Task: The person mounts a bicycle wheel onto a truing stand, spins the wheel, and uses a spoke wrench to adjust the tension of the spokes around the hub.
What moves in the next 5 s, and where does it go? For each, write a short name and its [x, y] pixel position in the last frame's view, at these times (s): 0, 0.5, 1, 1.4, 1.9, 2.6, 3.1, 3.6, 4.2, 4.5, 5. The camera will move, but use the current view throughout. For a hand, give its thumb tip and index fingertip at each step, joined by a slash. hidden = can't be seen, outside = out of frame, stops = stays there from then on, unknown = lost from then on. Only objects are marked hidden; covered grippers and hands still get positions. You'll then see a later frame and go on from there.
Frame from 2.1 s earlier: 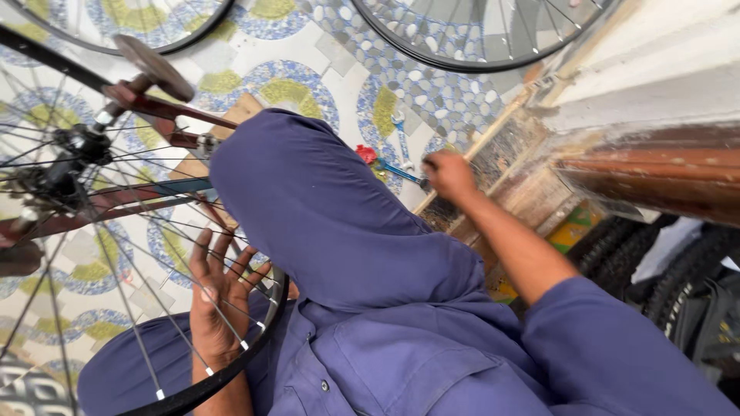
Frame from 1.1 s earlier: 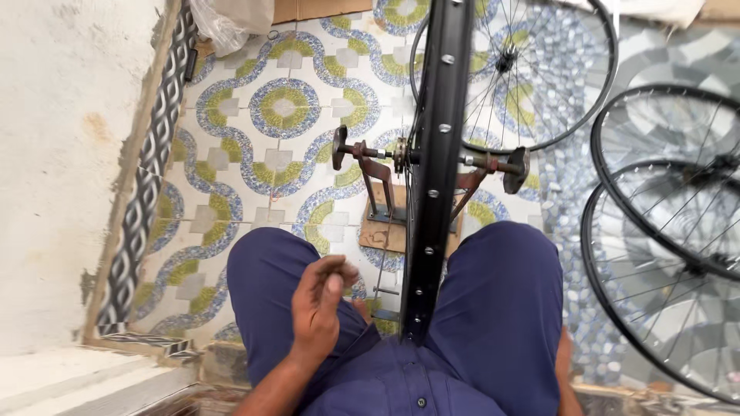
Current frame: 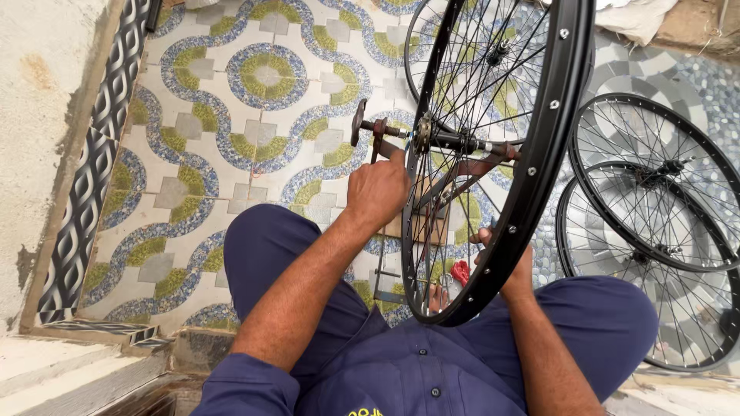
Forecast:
single blue spanner: [405, 150] [398, 154] [376, 154] [374, 154] [378, 155] [392, 149] [393, 144] hidden hidden hidden [363, 285]
bunch of blue spanners: [532, 282] [491, 225] [466, 188] hidden hidden hidden hidden [467, 153] [467, 175] [466, 162] [513, 325]
left hand: [400, 175]/[393, 169] [403, 169]/[394, 167] [408, 170]/[392, 143] [403, 171]/[390, 134] [402, 170]/[391, 137] [403, 172]/[393, 140] [402, 173]/[393, 130] [399, 173]/[396, 134] [400, 176]/[398, 140] [399, 178]/[390, 140] [392, 329]/[403, 307]
right hand: [482, 233]/[482, 238] [464, 246]/[467, 239] [461, 198]/[465, 200] [447, 173]/[459, 175] [448, 180]/[451, 187] [460, 170]/[456, 178] [455, 166]/[447, 183] [464, 166]/[446, 188] [472, 163]/[458, 187] [467, 176]/[457, 192] [463, 326]/[468, 300]

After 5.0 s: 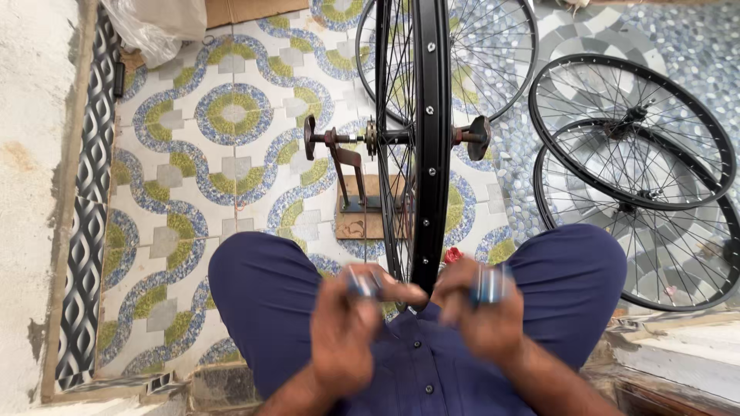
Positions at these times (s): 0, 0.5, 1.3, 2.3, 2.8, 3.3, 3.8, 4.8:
black spoked bicycle wheel: [410, 136] [410, 136] [403, 142] [412, 182] [419, 192] [430, 187] [433, 175] [432, 170]
single blue spanner: [365, 285] [348, 229] hidden hidden hidden hidden hidden hidden
bunch of blue spanners: [490, 285] [526, 170] [487, 114] hidden hidden hidden hidden hidden
left hand: [367, 303]/[375, 281] [359, 232]/[353, 216] [398, 278]/[389, 248] [411, 313]/[403, 260] [392, 313]/[389, 291] [393, 315]/[391, 291] [398, 229]/[376, 198] [408, 233]/[384, 194]
right hand: [444, 295]/[447, 271] [489, 189]/[497, 199] [477, 124]/[489, 124] unknown

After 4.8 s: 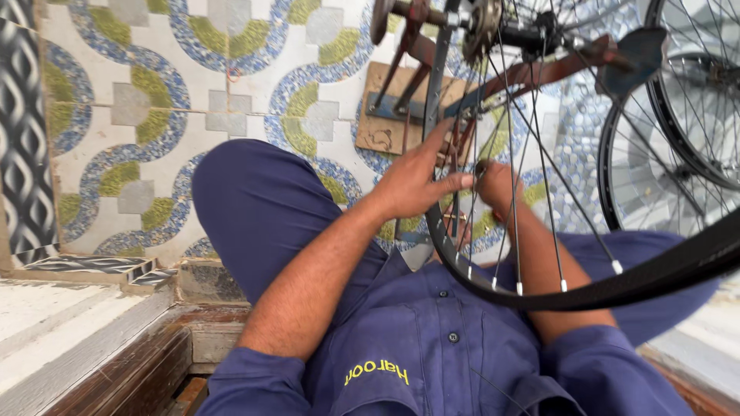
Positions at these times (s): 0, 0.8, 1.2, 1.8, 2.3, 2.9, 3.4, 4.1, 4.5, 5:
black spoked bicycle wheel: [543, 104] [551, 113] [547, 118] [549, 122] [552, 118] [557, 91] [551, 98] stops
round silver spoke wrench: hidden [480, 204] [472, 208] [461, 213] [460, 221] [454, 207] [449, 196] [448, 200] [460, 225] [457, 241]
left hand: [474, 181]/[446, 115] [478, 186]/[479, 175] [478, 187]/[478, 177] [478, 186]/[478, 176] [469, 207]/[474, 194] [464, 215]/[453, 184] [454, 204]/[459, 193] [448, 206]/[444, 191] [459, 230]/[474, 224] [460, 244]/[470, 220]
right hand: [464, 178]/[477, 166] [475, 205]/[471, 191] [477, 210]/[471, 192] [468, 217]/[463, 198] [462, 222]/[465, 211] [463, 256]/[462, 240] [464, 268]/[472, 251] [477, 274]/[482, 265] [486, 279]/[493, 264] [483, 285]/[489, 271]

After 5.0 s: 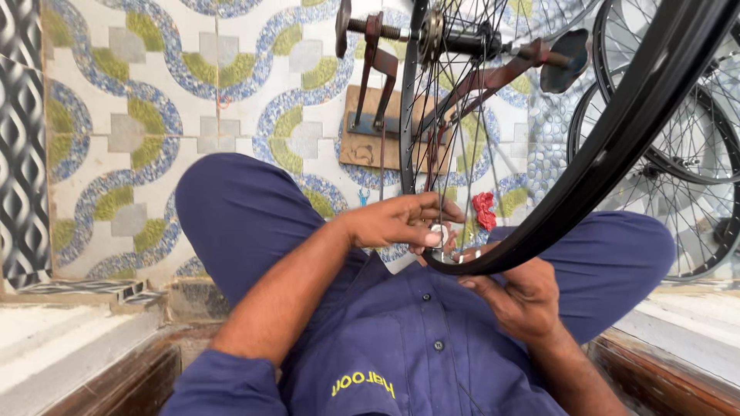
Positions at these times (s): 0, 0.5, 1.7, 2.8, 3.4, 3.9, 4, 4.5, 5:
black spoked bicycle wheel: [509, 92] [515, 88] [496, 130] [497, 128] [496, 128] [495, 110] [498, 110] [499, 109] [505, 109]
round silver spoke wrench: [438, 235] [428, 207] [416, 206] hidden [445, 192] [424, 198] [421, 196] [420, 202] [418, 208]
left hand: [440, 236]/[450, 215] [437, 223]/[421, 194] [430, 192]/[417, 149] [400, 254]/[409, 233] [425, 281]/[419, 253] [395, 172]/[392, 166] [413, 147]/[403, 136] [439, 184]/[413, 130] [442, 188]/[416, 133]
right hand: [462, 273]/[467, 259] [435, 213]/[433, 207] [421, 197]/[425, 185] [463, 202]/[453, 197] [444, 198]/[450, 179] [431, 208]/[429, 188] [428, 204]/[425, 182] [414, 201]/[414, 196] [406, 204]/[410, 174]

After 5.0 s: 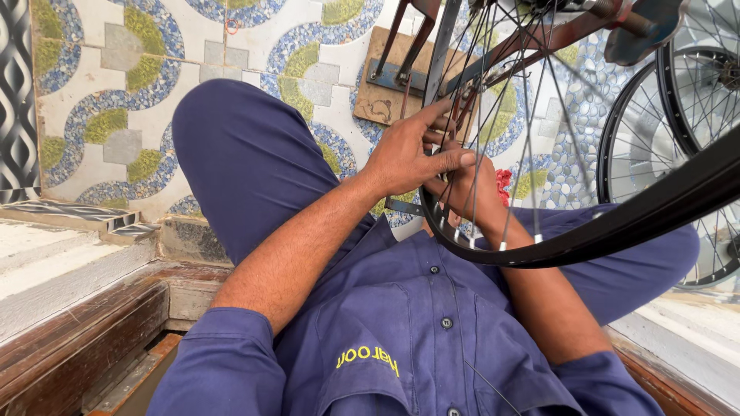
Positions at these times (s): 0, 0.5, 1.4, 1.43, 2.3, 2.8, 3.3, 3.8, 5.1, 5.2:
black spoked bicycle wheel: [555, 81] [556, 83] [559, 92] [562, 96] [524, 112] [542, 87] [553, 65] [540, 67] [537, 95] [536, 95]
round silver spoke wrench: [438, 183] [436, 190] hidden hidden hidden hidden [442, 201] [446, 185] hidden hidden
left hand: [472, 164]/[447, 100] [477, 163]/[451, 106] [448, 149]/[453, 113] [448, 149]/[454, 114] [437, 179]/[428, 157] [434, 184]/[447, 171] [454, 206]/[439, 167] [445, 204]/[440, 170] [455, 168]/[441, 127] [455, 168]/[439, 125]
right hand: [425, 178]/[433, 145] [432, 205]/[428, 173] [435, 183]/[440, 168] [435, 183]/[440, 167] [447, 188]/[433, 168] [455, 255]/[454, 226] [462, 267]/[465, 245] [459, 191]/[458, 172] [429, 175]/[438, 154] [432, 174]/[438, 153]

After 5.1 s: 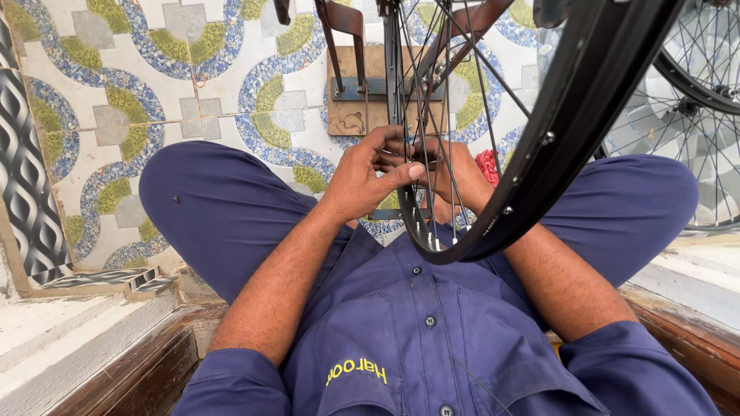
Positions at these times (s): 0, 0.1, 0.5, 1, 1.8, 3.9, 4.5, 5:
black spoked bicycle wheel: [486, 81] [484, 81] [484, 85] [482, 82] [478, 86] [492, 62] [469, 57] [462, 57]
left hand: [419, 170]/[404, 131] [419, 170]/[402, 130] [419, 171]/[401, 130] [472, 264]/[451, 236] [423, 253]/[412, 222] outside [387, 168]/[393, 165] [376, 85]/[394, 89]
right hand: [407, 178]/[413, 155] [409, 176]/[412, 155] [413, 173]/[421, 160] [423, 149]/[438, 131] [433, 210]/[431, 186] outside outside outside

